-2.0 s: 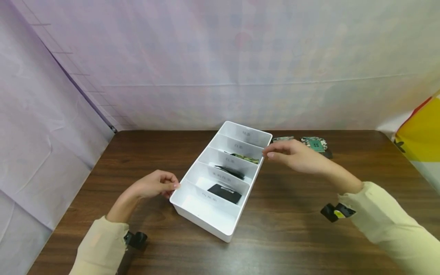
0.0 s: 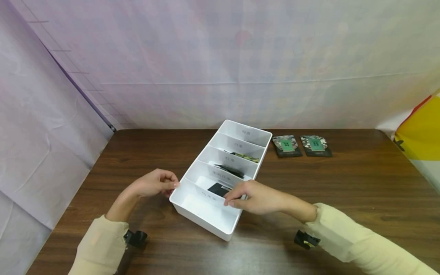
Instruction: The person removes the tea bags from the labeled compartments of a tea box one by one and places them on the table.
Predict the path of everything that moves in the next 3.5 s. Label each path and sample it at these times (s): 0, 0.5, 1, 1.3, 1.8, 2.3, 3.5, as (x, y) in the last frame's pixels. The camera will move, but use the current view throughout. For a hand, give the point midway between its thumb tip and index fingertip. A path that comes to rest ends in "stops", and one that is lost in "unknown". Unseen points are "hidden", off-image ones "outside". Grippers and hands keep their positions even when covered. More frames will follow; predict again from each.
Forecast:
white and black tea bag: (219, 190) (220, 191) (220, 192) (220, 194) (225, 197) (226, 193) hidden
right hand: (234, 203) (235, 202) (237, 200) (238, 200) (239, 196) (242, 186) unknown

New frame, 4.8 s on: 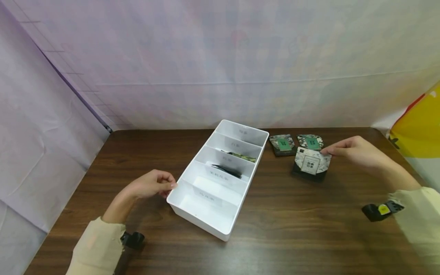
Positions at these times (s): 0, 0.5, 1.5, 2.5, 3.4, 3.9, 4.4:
white and black tea bag: (311, 164) (319, 170) (316, 172) (318, 172) (344, 170) (347, 162) (344, 154)
right hand: (328, 149) (336, 155) (330, 161) (322, 171) (349, 168) (351, 161) (349, 153)

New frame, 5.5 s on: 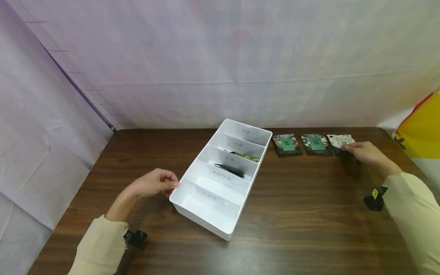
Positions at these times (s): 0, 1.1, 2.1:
white and black tea bag: (342, 144) (343, 145) (348, 137)
right hand: (347, 145) (337, 134) (295, 133)

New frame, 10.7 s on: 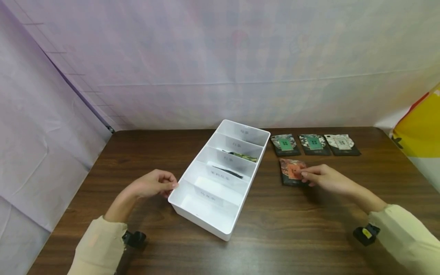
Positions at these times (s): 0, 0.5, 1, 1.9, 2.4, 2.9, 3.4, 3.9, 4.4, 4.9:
right hand: (303, 172) (304, 169) (305, 166) (299, 152) (287, 149) (274, 151) (262, 161) (252, 168) (247, 173) (246, 178)

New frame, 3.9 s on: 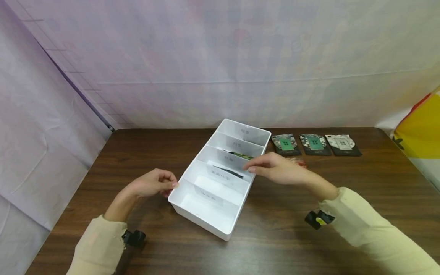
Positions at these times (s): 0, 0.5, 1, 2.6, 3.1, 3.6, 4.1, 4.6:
green and black tea bag: (228, 171) (228, 171) (227, 171) (231, 171) (234, 171) (235, 167) (237, 162) (241, 157)
right hand: (253, 168) (247, 173) (247, 178) (250, 175) (254, 168) (257, 161) (260, 154) (266, 146)

